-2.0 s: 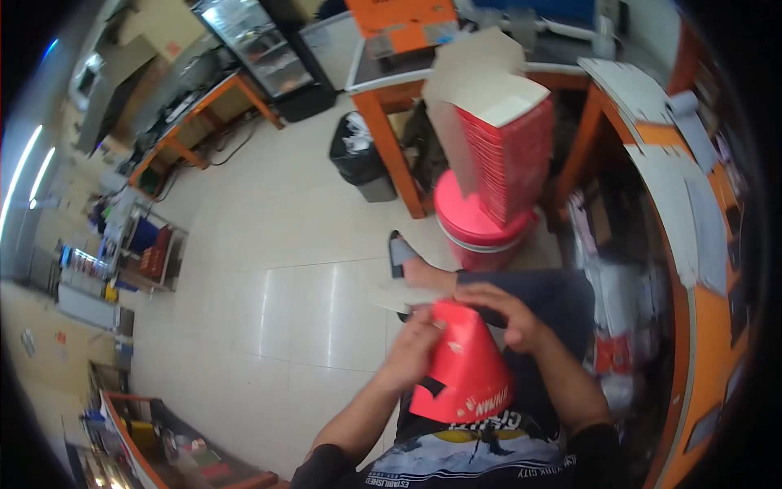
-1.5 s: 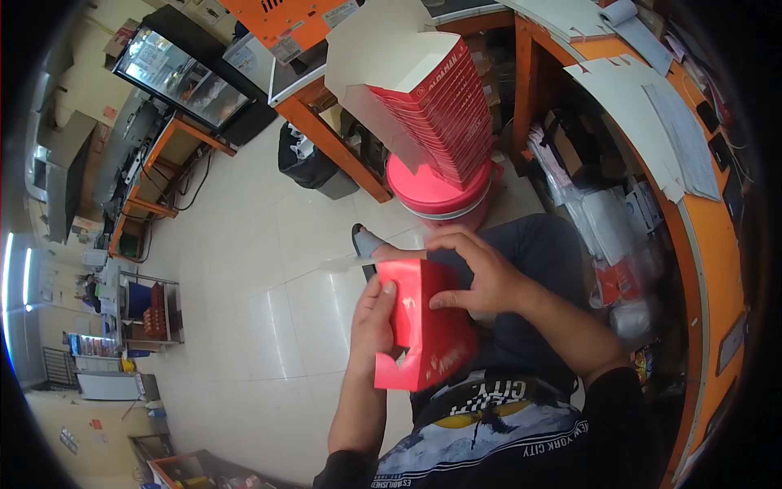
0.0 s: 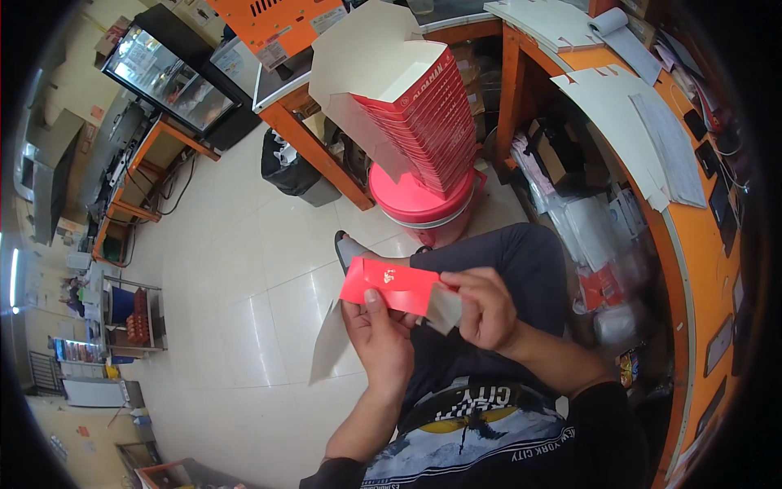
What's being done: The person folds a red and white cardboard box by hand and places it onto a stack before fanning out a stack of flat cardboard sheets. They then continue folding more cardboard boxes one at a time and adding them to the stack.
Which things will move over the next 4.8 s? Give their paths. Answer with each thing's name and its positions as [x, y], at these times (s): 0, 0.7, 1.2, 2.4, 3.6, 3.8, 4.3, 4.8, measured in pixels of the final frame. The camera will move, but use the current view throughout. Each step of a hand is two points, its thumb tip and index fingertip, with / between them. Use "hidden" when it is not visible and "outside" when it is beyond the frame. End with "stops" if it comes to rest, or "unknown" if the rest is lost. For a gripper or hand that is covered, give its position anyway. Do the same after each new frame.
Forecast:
red and white cardboard box: [389, 296] [395, 293] [395, 294] [429, 341] [426, 350] [390, 301] [392, 272] [394, 291]
left hand: [365, 290]/[370, 274] [380, 290]/[382, 275] [397, 296]/[391, 276] [440, 386]/[441, 381] [431, 364]/[441, 353] [373, 300]/[383, 284] [368, 281]/[383, 262] [406, 300]/[420, 282]
right hand: [461, 295]/[463, 280] [443, 331]/[432, 320] [427, 347]/[430, 308] [479, 365]/[457, 354] [438, 360]/[412, 334] [428, 344]/[433, 291] [426, 329]/[424, 311] [439, 321]/[437, 309]

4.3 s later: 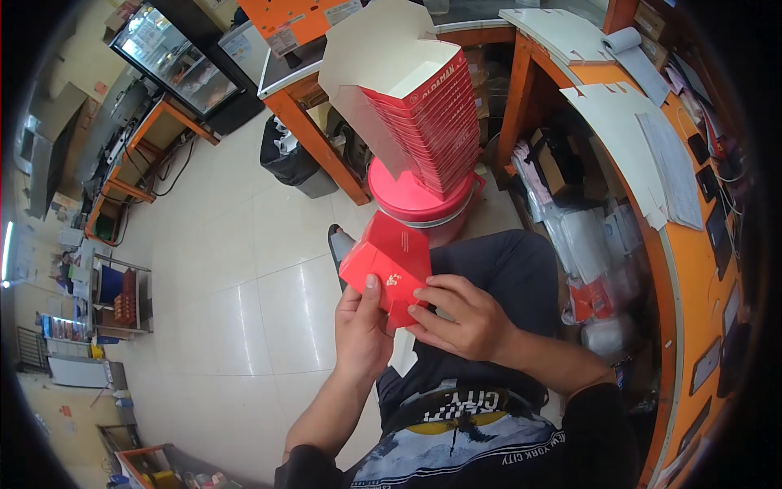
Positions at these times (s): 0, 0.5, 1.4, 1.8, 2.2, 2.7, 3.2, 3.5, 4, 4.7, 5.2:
red and white cardboard box: [390, 269] [390, 288] [447, 266] [436, 285] [448, 249] outside [399, 52] [384, 49] [393, 51] [394, 53] hidden
stack of nested red and white boxes: [415, 116] [415, 116] [415, 116] [415, 116] [415, 116] [415, 116] [415, 116] [415, 116] [415, 116] [409, 121] [418, 80]
left hand: [365, 276]/[381, 258] [401, 298]/[415, 281] [379, 285]/[387, 273] [383, 262]/[392, 255] [398, 257]/[387, 237] [388, 113]/[367, 84] [400, 105]/[388, 76] [406, 109]/[392, 88] [407, 114]/[403, 101] [354, 99]/[356, 102] [446, 128]/[433, 108]
right hand: [419, 329]/[419, 310] [433, 321]/[432, 309] [473, 256]/[440, 262] [479, 246]/[445, 262] [499, 220]/[487, 218] [430, 4]/[435, 10] [438, 31]/[441, 24] [416, 89]/[397, 70] [430, 94]/[430, 94] [387, 97]/[392, 99] [378, 68]/[397, 64]

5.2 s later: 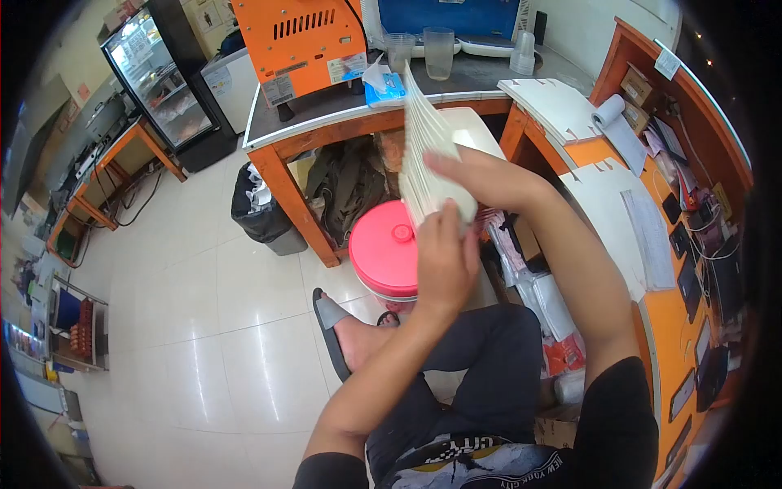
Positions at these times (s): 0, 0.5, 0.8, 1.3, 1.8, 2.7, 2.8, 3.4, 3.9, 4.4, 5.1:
stack of nested red and white boxes: [440, 171] [484, 187] [495, 182] [460, 198] [365, 223] [344, 263] [346, 264] [341, 268] [341, 266] [337, 267] [330, 267]
left hand: [467, 229]/[457, 208] [431, 172]/[398, 124] [441, 189]/[437, 171] [486, 250]/[488, 244] [411, 265]/[399, 251] [315, 296]/[311, 267] [320, 294]/[316, 269] [331, 304]/[309, 274] [346, 305]/[314, 274] [352, 311]/[313, 285] [349, 316]/[315, 295]
right hand: [419, 166]/[423, 152] [543, 208]/[534, 179] [566, 185]/[561, 164] [502, 166]/[484, 165] [397, 302]/[415, 250] [397, 321]/[393, 285] [396, 323]/[392, 286] [396, 324]/[391, 289] stops

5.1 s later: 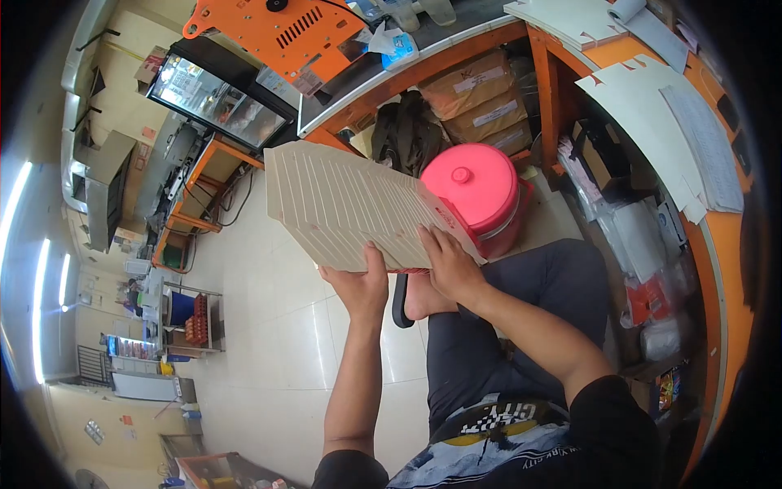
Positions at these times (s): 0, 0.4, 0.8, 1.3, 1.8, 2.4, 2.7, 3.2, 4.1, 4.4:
stack of nested red and white boxes: [360, 210] [360, 214] [361, 217] [363, 222] [363, 232] [365, 235] [365, 236] [364, 240] [366, 252] [365, 252]
left hand: [367, 245]/[337, 231] [368, 245]/[343, 231] [372, 247]/[350, 235] [380, 254]/[365, 244] [378, 264]/[341, 249] [381, 267]/[332, 251] [381, 269]/[333, 252] [378, 274]/[324, 260] [374, 290]/[324, 280] [375, 293]/[324, 285]
right hand: [432, 257]/[425, 227] [399, 299]/[395, 255] [400, 302]/[393, 269] [402, 301]/[408, 261] [401, 314]/[406, 273] [400, 318]/[410, 274] [400, 317]/[414, 272] [407, 314]/[416, 265] [421, 318]/[431, 274] [420, 320]/[435, 275]

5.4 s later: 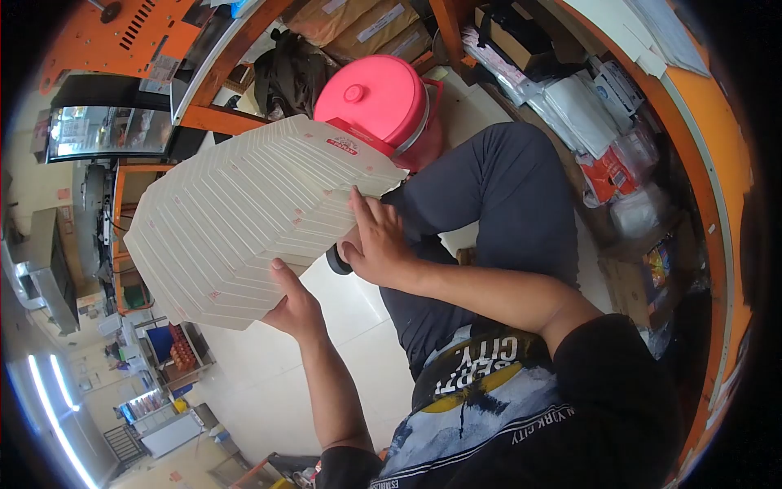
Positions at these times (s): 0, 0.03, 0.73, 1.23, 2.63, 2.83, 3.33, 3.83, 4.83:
stack of nested red and white boxes: [250, 220] [251, 220] [251, 219] [251, 218] [256, 217] [254, 216] [259, 212] [268, 208] [222, 208]
right hand: [349, 246]/[355, 190] [349, 245]/[354, 189] [359, 248]/[354, 199] [361, 242]/[364, 191] [369, 234]/[377, 183] [369, 217]/[386, 167] [372, 228]/[380, 182] [377, 225]/[377, 178] [330, 225]/[300, 177]

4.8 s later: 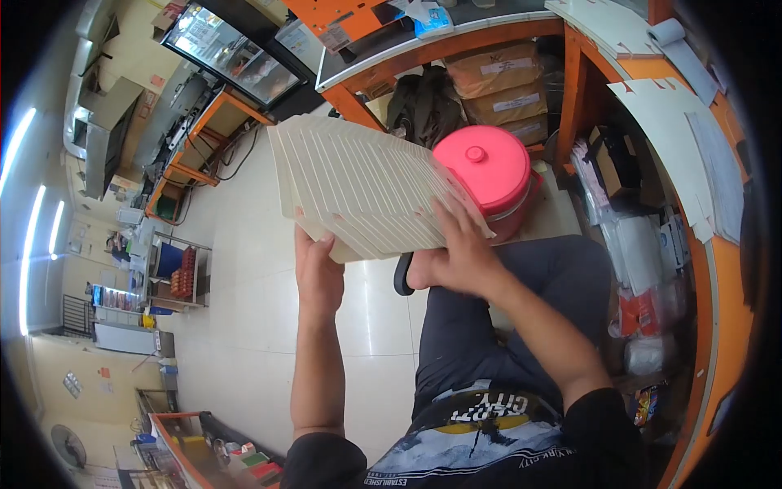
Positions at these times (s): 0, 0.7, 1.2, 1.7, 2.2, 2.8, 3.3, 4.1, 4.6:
stack of nested red and white boxes: [369, 189] [365, 192] [367, 194] [371, 200] [375, 200] [379, 200] [381, 199] stops
left hand: [324, 230]/[316, 200] [308, 233]/[327, 210] [319, 240]/[316, 205] [327, 248]/[314, 208] [329, 247]/[314, 206] [336, 251]/[311, 211] [336, 253]/[310, 213] [347, 253]/[313, 214] [348, 254]/[313, 216]
right hand: [435, 250]/[435, 203] [362, 301]/[346, 273] [358, 308]/[357, 258] [361, 320]/[351, 275] [368, 309]/[375, 255] [381, 308]/[396, 252] [388, 299]/[411, 249] [401, 296]/[419, 246] [400, 300]/[415, 250]

